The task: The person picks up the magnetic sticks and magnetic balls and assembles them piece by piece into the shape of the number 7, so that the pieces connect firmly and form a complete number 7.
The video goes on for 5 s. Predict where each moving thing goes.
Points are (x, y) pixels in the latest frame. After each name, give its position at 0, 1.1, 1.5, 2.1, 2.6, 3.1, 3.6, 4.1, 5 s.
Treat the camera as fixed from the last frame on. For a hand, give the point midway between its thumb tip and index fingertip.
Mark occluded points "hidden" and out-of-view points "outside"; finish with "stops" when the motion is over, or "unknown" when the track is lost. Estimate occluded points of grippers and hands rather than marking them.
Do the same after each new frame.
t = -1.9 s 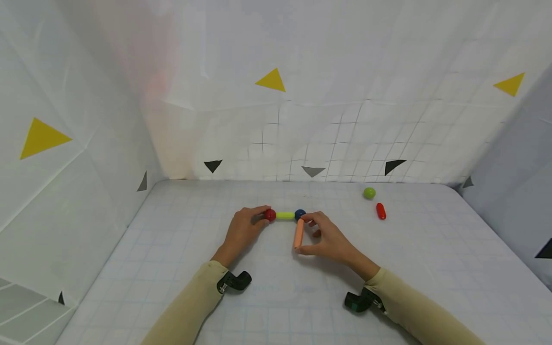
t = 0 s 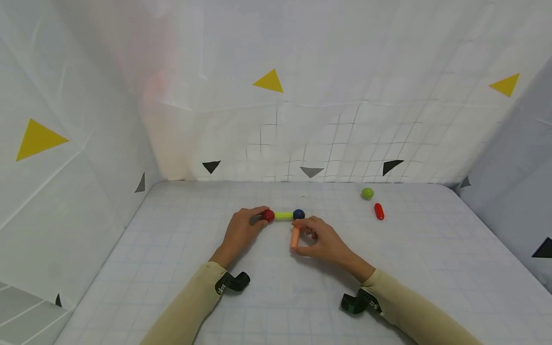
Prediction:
left hand: (273, 216) (274, 215) (274, 217) (281, 213) (298, 230) stops

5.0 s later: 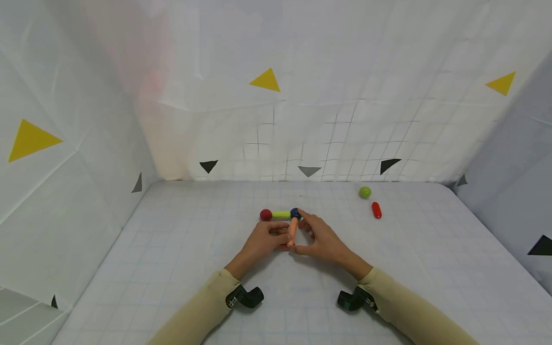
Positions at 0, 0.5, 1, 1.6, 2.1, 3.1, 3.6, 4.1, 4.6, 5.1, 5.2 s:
right hand: (299, 230) (303, 227) (326, 217) (347, 208) (360, 202) (373, 201) (380, 205) (381, 210) stops

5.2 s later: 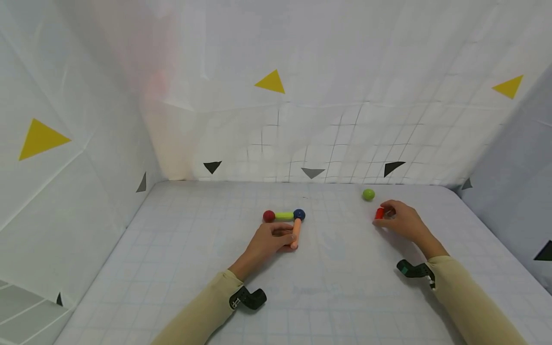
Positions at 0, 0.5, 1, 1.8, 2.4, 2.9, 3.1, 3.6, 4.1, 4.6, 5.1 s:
short red magnetic stick: (379, 214) (377, 213) (374, 212) (367, 210) (360, 211) (357, 213) (355, 214) (350, 216) (347, 218) (342, 221) (337, 223)
right hand: (383, 215) (382, 215) (378, 214) (370, 212) (364, 213) (360, 214) (359, 214) (354, 217) (350, 219) (346, 222) (340, 225)

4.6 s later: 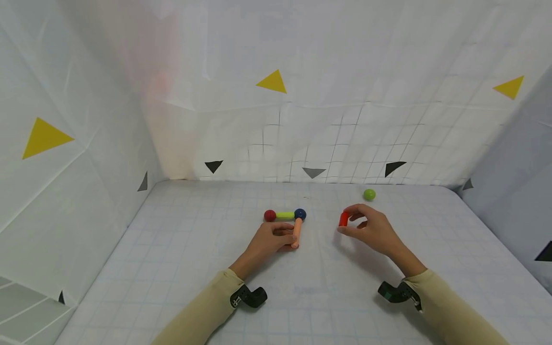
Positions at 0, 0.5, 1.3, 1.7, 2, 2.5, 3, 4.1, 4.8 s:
short red magnetic stick: (343, 220) (338, 223) (328, 229) (326, 231) (323, 233) (316, 238) (312, 243) (301, 254) (297, 254)
right hand: (347, 221) (341, 225) (332, 231) (329, 233) (327, 234) (319, 240) (316, 244) (305, 256) (301, 256)

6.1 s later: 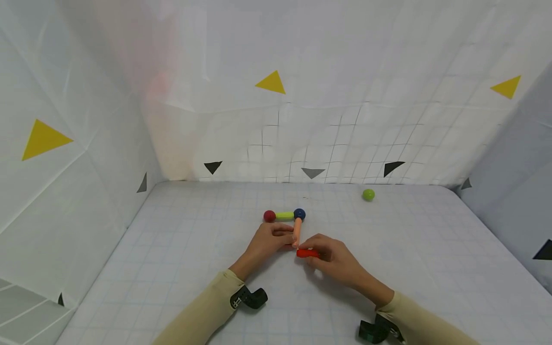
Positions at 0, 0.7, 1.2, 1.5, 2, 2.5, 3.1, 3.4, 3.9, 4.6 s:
right hand: (308, 255) (310, 252) (312, 248) (314, 239) (316, 242) (319, 241) (315, 246) (315, 249) (317, 251) (311, 253)

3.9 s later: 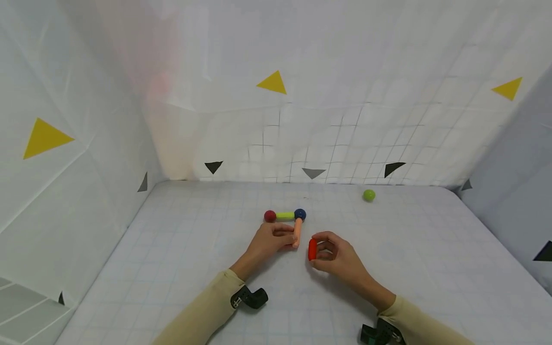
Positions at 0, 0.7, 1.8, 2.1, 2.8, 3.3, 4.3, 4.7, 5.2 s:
short red magnetic stick: (312, 249) (307, 251) (299, 255) (297, 254) stops
right hand: (317, 251) (312, 254) (305, 256) (302, 256) (301, 257) (299, 256) stops

